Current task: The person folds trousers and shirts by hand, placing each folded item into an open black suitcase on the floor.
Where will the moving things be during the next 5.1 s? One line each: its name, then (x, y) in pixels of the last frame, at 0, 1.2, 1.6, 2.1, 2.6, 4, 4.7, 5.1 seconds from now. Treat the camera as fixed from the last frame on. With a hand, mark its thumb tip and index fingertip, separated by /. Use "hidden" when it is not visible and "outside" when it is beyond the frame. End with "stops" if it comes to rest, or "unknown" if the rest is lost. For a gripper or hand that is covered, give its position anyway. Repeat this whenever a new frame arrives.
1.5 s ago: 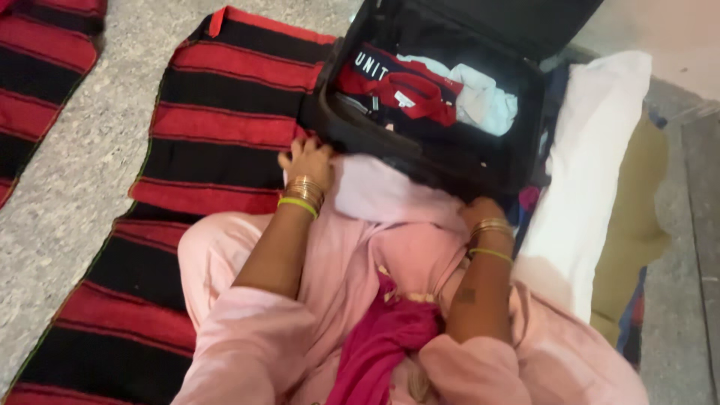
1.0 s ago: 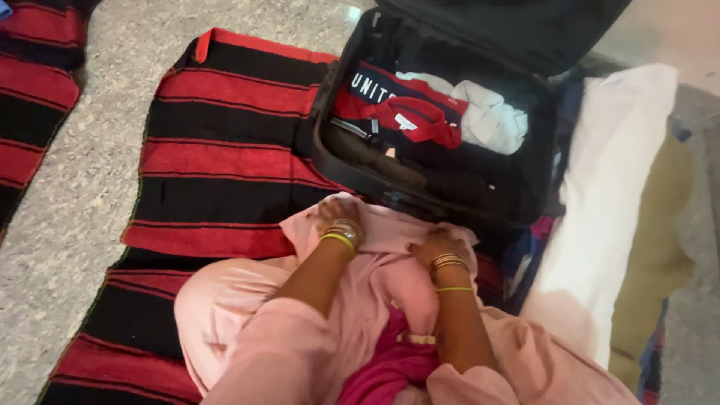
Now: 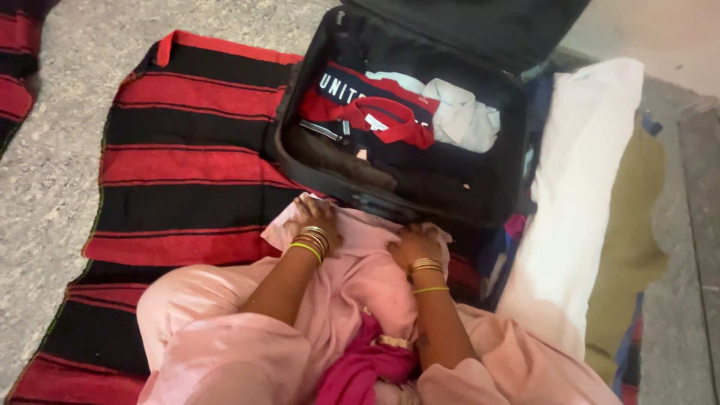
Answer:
black suitcase handle: (385, 209) (385, 209) (384, 216) (385, 226) (386, 228) (380, 230) stops
left hand: (341, 237)/(327, 201) (359, 222)/(351, 205) (360, 227)/(348, 204) (361, 218)/(355, 215) (362, 217)/(357, 213) (364, 194)/(357, 167) (361, 169)/(368, 151) (354, 182)/(363, 174)
right hand: (389, 244)/(400, 234) (405, 235)/(417, 228) (413, 232)/(416, 230) (406, 243)/(420, 218) (405, 237)/(428, 217) (441, 206)/(451, 190) (397, 199)/(401, 188) (399, 204)/(402, 192)

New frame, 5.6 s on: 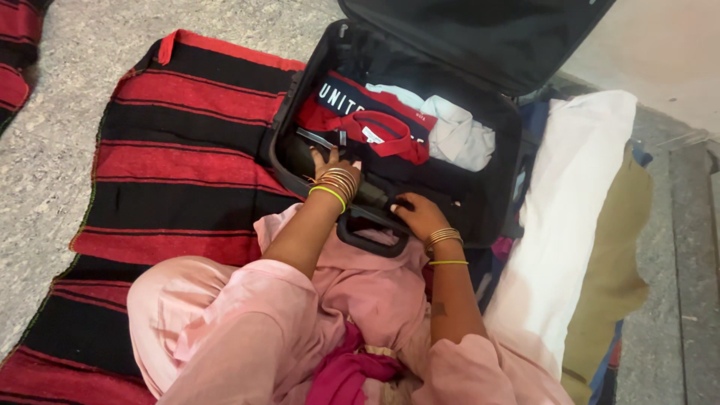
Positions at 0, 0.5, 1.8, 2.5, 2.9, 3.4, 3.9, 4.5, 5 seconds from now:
red and navy polo shirt: (368, 118) (368, 118) (368, 118) (368, 118) (369, 106) stops
left hand: (350, 178)/(356, 161) (351, 173)/(355, 166) (361, 161)/(359, 150) (357, 137)/(359, 113) (353, 140)/(349, 123) (350, 141)/(345, 124) (344, 138)/(340, 125) (344, 143)/(341, 131) (351, 149)/(341, 131)
right hand: (394, 208)/(398, 199) (393, 210)/(398, 199) (398, 196)/(403, 188) (412, 176)/(417, 177) (409, 168)/(417, 159) (397, 158)/(409, 133) (396, 158)/(428, 123) (393, 163)/(410, 127) (395, 157)/(395, 136)

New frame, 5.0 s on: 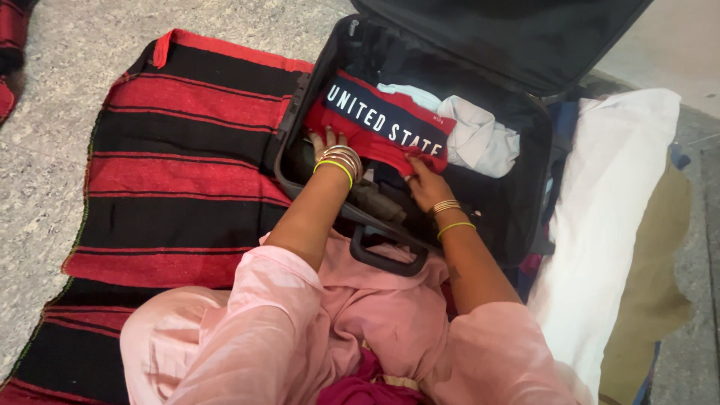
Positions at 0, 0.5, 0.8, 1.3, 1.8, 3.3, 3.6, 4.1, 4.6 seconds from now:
red and navy polo shirt: (380, 124) (379, 123) (381, 122) (381, 125) (385, 124) (381, 131) (384, 126) (395, 129) (399, 126)
left hand: (361, 171)/(351, 152) (356, 170)/(347, 152) (355, 170)/(346, 156) (352, 167)/(341, 149) (349, 140)/(351, 115) (350, 154)/(346, 143) (345, 152)/(346, 138) (352, 144)/(354, 138) (353, 117)/(356, 103)
right hand: (408, 179)/(408, 156) (414, 170)/(417, 156) (417, 162)/(426, 150) (421, 175)/(429, 150) (416, 175)/(417, 157) (423, 179)/(421, 161) (432, 163)/(432, 145) (439, 157)/(441, 143) (443, 157)/(446, 143)

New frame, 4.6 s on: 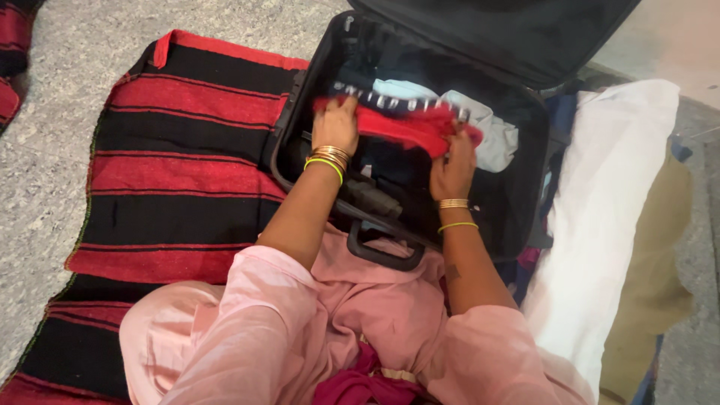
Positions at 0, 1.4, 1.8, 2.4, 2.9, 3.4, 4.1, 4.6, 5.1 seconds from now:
red and navy polo shirt: (397, 120) (393, 134) (393, 137) (394, 138) (395, 138) (399, 136) (398, 132) (404, 123) (402, 132)
left hand: (351, 112)/(354, 97) (342, 154)/(340, 142) (338, 141)/(334, 131) (348, 148)/(326, 129) (339, 139)/(334, 126) (355, 135)/(365, 123) (355, 183)/(377, 168) (371, 132)/(373, 122) (365, 148)/(372, 141)
right hand: (442, 151)/(445, 136) (431, 161)/(439, 169) (448, 153)/(458, 162) (432, 163)/(448, 177) (429, 172)/(456, 162) (443, 161)/(446, 152) (448, 169)/(447, 148) (439, 173)/(447, 158) (444, 187)/(451, 182)

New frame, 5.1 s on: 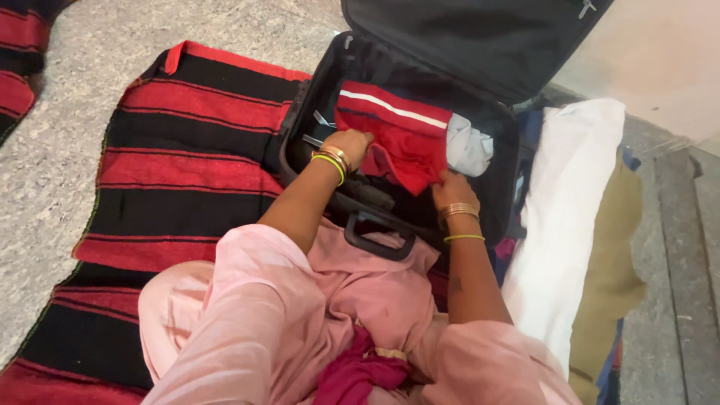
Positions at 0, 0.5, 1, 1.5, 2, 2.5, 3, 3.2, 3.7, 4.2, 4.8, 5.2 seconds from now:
red and navy polo shirt: (394, 133) (391, 161) (391, 176) (400, 193) (390, 201) (385, 200) (384, 196) (380, 196) (377, 195) (384, 195) (383, 202) (381, 196)
left hand: (360, 147)/(366, 141) (350, 168)/(356, 154) (355, 187)/(359, 170) (356, 195)/(363, 179) (333, 236)/(333, 225) (343, 240)/(348, 230) (338, 258)/(346, 246) (319, 207)/(312, 210) (318, 187)/(290, 176) (339, 195)/(339, 183) (338, 199)/(338, 188) (325, 189)/(334, 188)
right hand: (432, 183)/(439, 179) (430, 211)/(436, 201) (446, 206)/(448, 198) (449, 235)/(452, 224) (443, 264)/(441, 254) (432, 258)/(431, 244) (435, 260)/(430, 245) (447, 251)/(443, 239) (443, 236)/(436, 235) (421, 240)/(418, 227) (424, 246)/(422, 233) (432, 228)/(427, 218)

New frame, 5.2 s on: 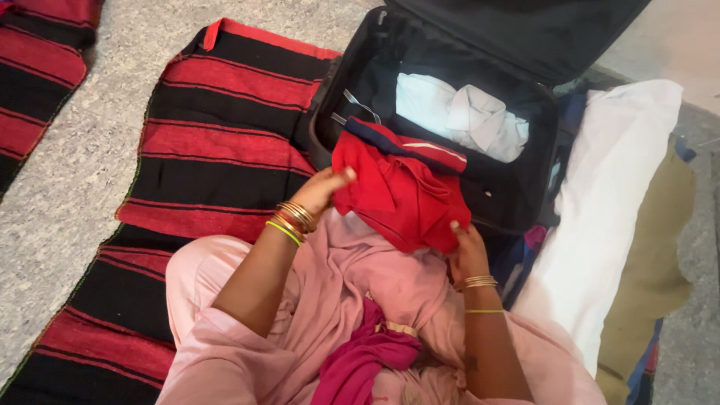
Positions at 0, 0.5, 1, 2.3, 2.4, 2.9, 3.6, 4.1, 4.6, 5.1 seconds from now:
left hand: (345, 172)/(355, 172) (359, 182)/(363, 176) (347, 166)/(354, 168) (408, 192)/(406, 168) (414, 231)/(423, 203) (359, 182)/(347, 171) (367, 188)/(373, 180) (358, 184)/(365, 187) (369, 194)/(375, 188) (371, 206)/(376, 199)
right hand: (452, 220)/(449, 209) (443, 226)/(442, 211) (441, 228)/(441, 215) (439, 231)/(438, 218) (440, 232)/(439, 218) (442, 231)/(443, 216) (444, 231)/(443, 218) (460, 230)/(454, 227) (451, 233)/(451, 238) (437, 238)/(437, 226)

